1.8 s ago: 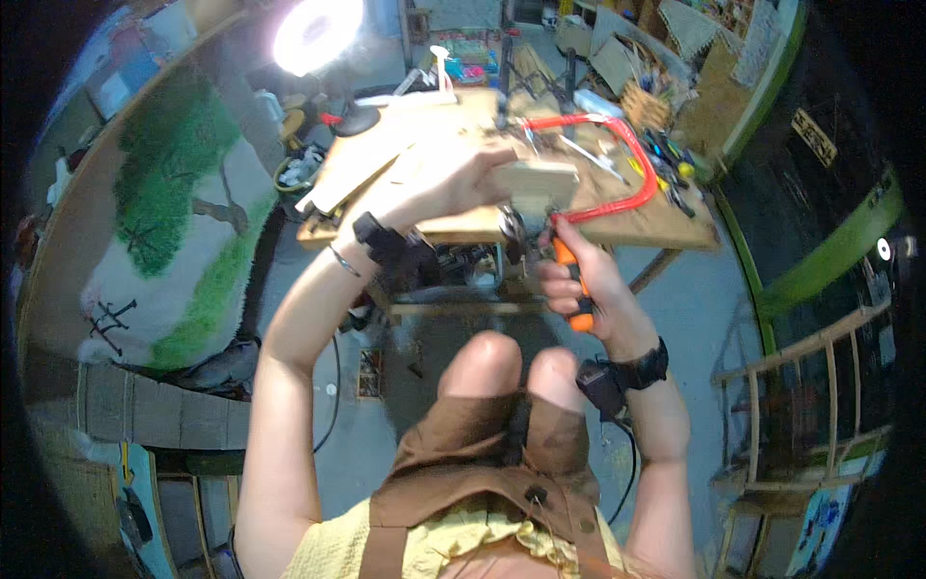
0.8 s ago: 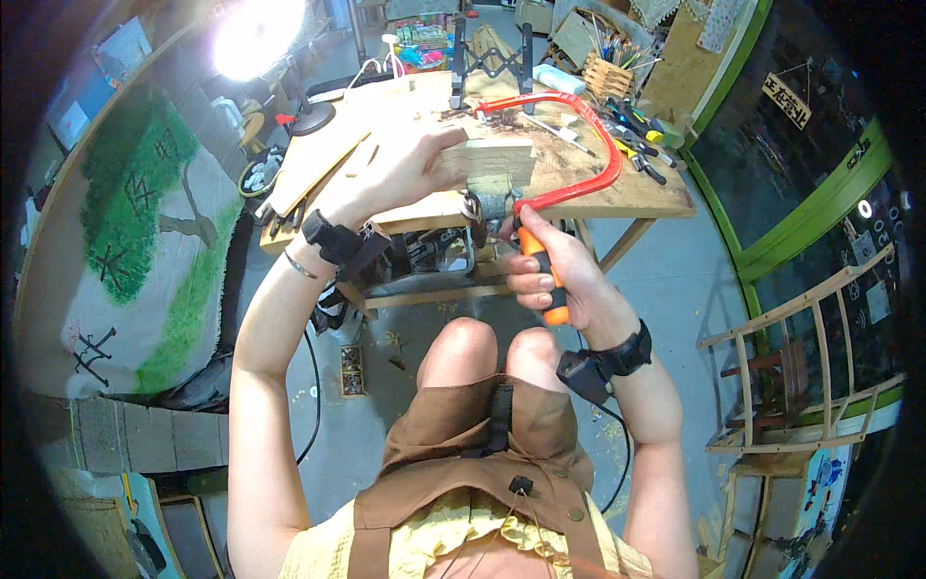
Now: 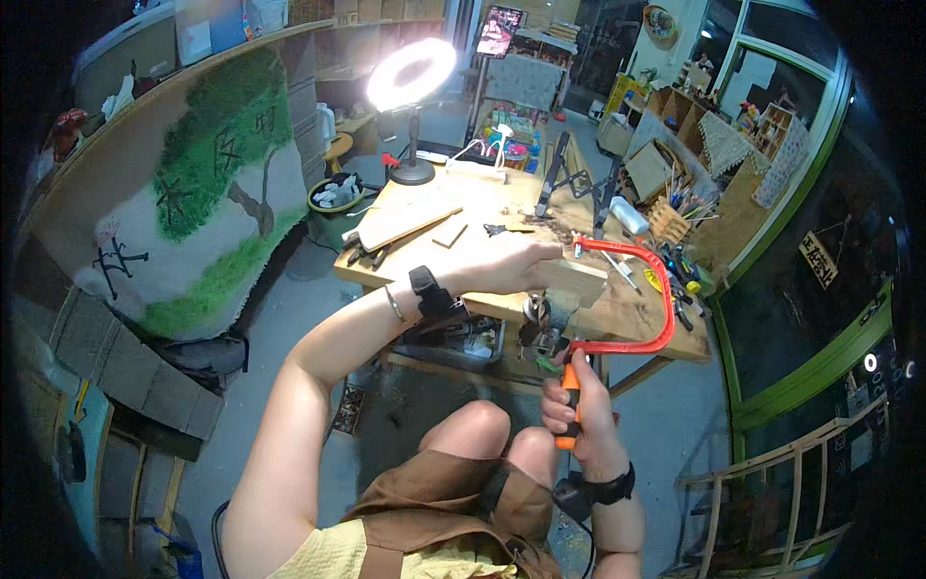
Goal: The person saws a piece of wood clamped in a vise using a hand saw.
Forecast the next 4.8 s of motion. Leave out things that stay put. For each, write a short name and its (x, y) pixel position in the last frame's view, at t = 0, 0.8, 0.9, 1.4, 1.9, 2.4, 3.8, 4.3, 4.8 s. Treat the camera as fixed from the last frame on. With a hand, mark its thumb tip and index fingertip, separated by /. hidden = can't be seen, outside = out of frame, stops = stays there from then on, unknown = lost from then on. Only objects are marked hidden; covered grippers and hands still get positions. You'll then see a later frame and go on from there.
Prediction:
red coping saw with orange handle: (667, 301) (664, 290) (669, 300) (671, 300) (672, 314) (671, 283) (670, 294) (671, 310) (669, 292)
right hand: (583, 344)/(563, 357) (585, 328)/(562, 339) (583, 334)/(561, 345) (579, 329)/(557, 342) (580, 344)/(555, 363) (589, 310)/(566, 329) (585, 330)/(562, 350) (581, 348)/(557, 364) (585, 328)/(561, 342)

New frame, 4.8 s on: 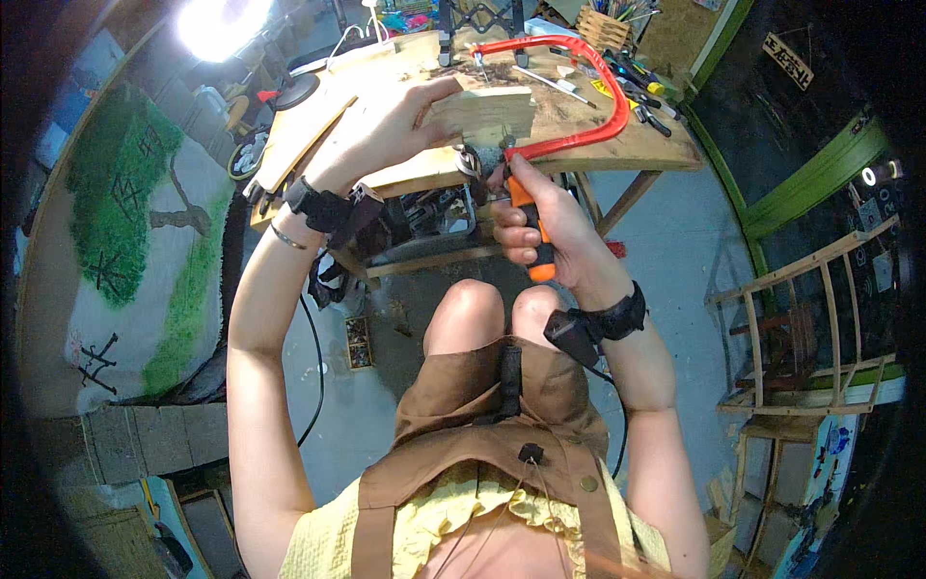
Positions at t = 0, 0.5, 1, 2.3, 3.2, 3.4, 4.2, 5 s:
red coping saw with orange handle: (615, 91) (630, 116) (607, 87) (601, 90) (613, 104) (604, 98) (626, 105) (615, 73)
left hand: (461, 135)/(457, 94) (462, 134)/(458, 97) (461, 140)/(472, 103) (457, 145)/(460, 111) (458, 143)/(463, 113) (455, 144)/(463, 111) (466, 140)/(469, 101) (463, 135)/(457, 90)
right hand: (522, 167)/(499, 195) (544, 205)/(526, 230) (543, 185)/(514, 203) (555, 198)/(520, 210) (547, 208)/(517, 223) (545, 195)/(520, 216) (542, 183)/(523, 213) (514, 166)/(502, 195)

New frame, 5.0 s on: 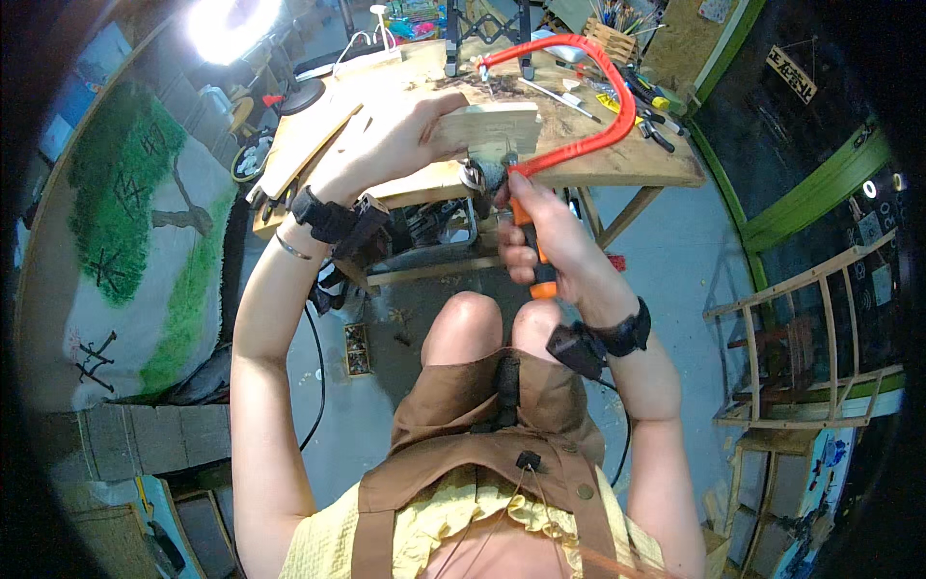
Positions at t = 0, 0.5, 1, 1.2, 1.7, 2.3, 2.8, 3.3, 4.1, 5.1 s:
red coping saw with orange handle: (619, 88) (635, 111) (599, 68) (589, 79) (519, 98) (458, 94) (516, 98) (544, 82) (580, 74) (537, 106)
left hand: (467, 147)/(462, 102) (472, 149)/(466, 103) (467, 150)/(471, 105) (471, 151)/(480, 114) (468, 139)/(475, 112) (457, 145)/(462, 103) (460, 145)/(458, 96) (473, 148)/(468, 101) (467, 145)/(463, 96) (464, 145)/(460, 96)
right hand: (517, 180)/(504, 209) (520, 222)/(515, 241) (510, 194)/(512, 205) (525, 234)/(527, 226) (533, 230)/(535, 204) (523, 188)/(505, 189) (538, 204)/(518, 237) (545, 210)/(524, 246) (543, 200)/(520, 238) (528, 188)/(506, 227)

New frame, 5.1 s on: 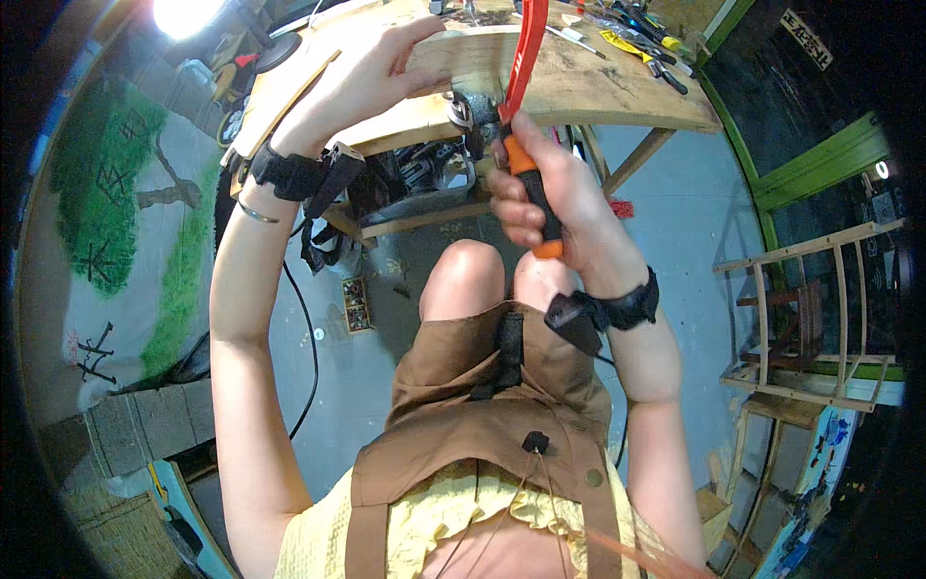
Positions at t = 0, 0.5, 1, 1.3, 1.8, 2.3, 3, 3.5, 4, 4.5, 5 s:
red coping saw with orange handle: (532, 32) (532, 14) (580, 6) outside outside outside outside outside outside outside outside
left hand: (450, 79)/(445, 28) (455, 81)/(449, 31) (458, 84)/(461, 34) (458, 85)/(458, 41) (459, 82)/(468, 48) (460, 90)/(467, 42) (449, 90)/(473, 44) (454, 89)/(463, 47) (450, 77)/(472, 36) outside outside
right hand: (525, 122)/(500, 167) (530, 118)/(506, 161) (541, 138)/(523, 182) (541, 139)/(521, 186) (544, 135)/(523, 179) (545, 124)/(519, 161) (561, 155)/(533, 195) (553, 130)/(524, 166) (540, 120)/(522, 158) (531, 115)/(515, 156) (518, 116)/(507, 156)

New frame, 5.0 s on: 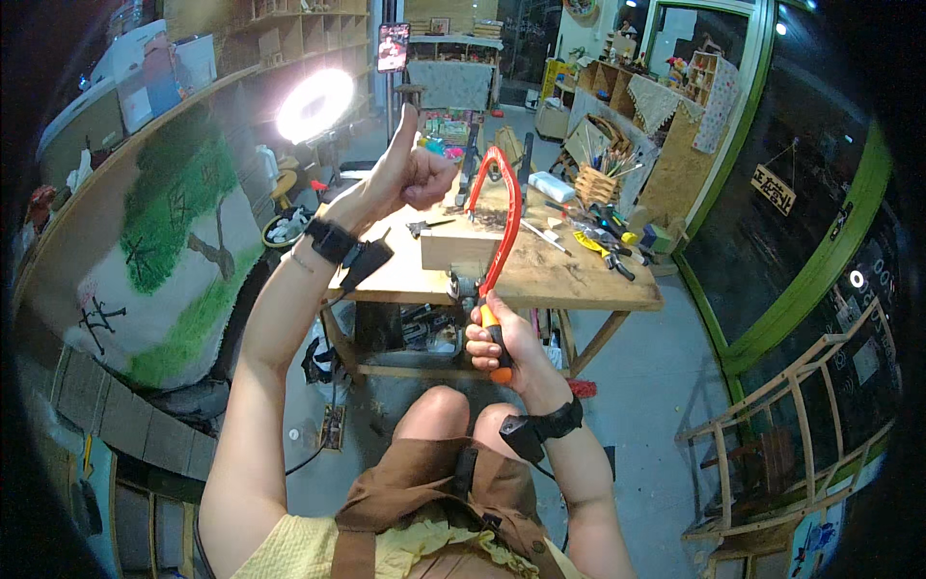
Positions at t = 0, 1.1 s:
left hand: (408, 111)/(418, 190) (400, 130)/(411, 196)

